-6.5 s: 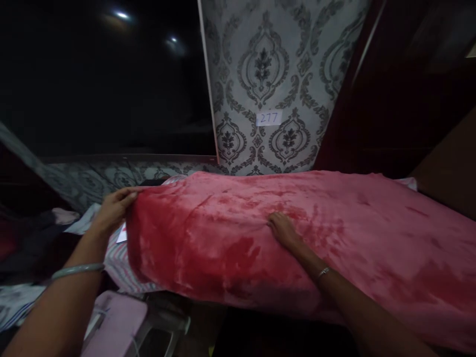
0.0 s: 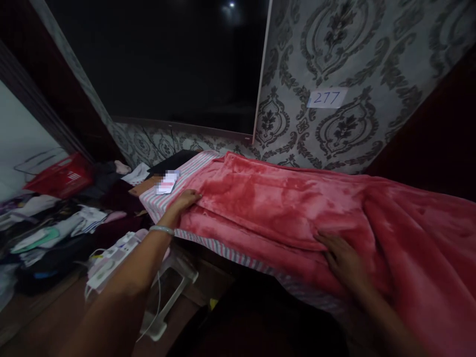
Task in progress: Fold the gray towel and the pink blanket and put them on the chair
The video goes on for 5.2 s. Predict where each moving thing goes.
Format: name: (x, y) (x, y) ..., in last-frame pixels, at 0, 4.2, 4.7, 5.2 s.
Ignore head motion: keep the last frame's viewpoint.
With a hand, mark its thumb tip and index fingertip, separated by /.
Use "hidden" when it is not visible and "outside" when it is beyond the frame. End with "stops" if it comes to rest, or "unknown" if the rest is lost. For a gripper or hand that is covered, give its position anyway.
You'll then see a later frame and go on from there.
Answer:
pink fleece blanket: (331, 223) (349, 225) (315, 224) hidden
left hand: (204, 195)/(196, 199) (191, 165)/(188, 163) (184, 208)/(181, 202) unknown

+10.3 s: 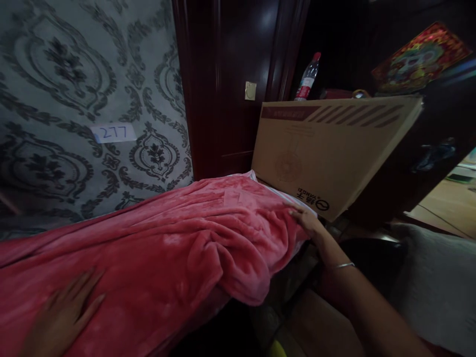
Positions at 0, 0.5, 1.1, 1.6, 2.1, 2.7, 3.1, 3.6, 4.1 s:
pink fleece blanket: (156, 263) (150, 261) (117, 292) (126, 282) (130, 273) (135, 276) (134, 269) (142, 262) (142, 259)
right hand: (286, 211)/(283, 204) (291, 174)/(284, 166) (224, 200)/(227, 199) (237, 285)/(241, 251) (272, 313)/(275, 286) (260, 324)/(260, 309) (259, 299)/(261, 278) (283, 245)/(277, 240) (254, 224)/(249, 230)

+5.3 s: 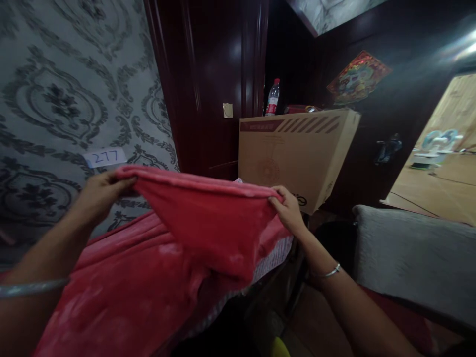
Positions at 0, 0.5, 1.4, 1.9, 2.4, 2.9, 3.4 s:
pink fleece blanket: (164, 263) (224, 189) (230, 210) (216, 228) (211, 236) (212, 230) (220, 220)
right hand: (271, 197)/(267, 194) (338, 99)/(340, 101) (294, 181)/(295, 181) (287, 205)/(288, 209) (286, 205)/(288, 207) stops

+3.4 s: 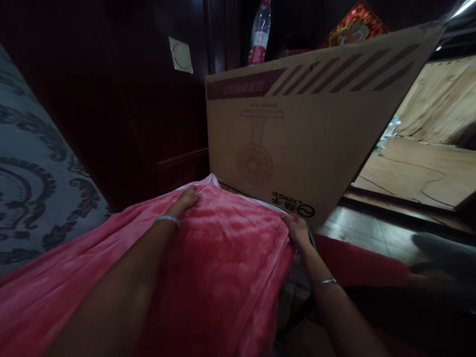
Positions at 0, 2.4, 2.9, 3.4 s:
pink fleece blanket: (171, 278) outside hidden hidden
left hand: (200, 194)/(198, 190) outside outside outside

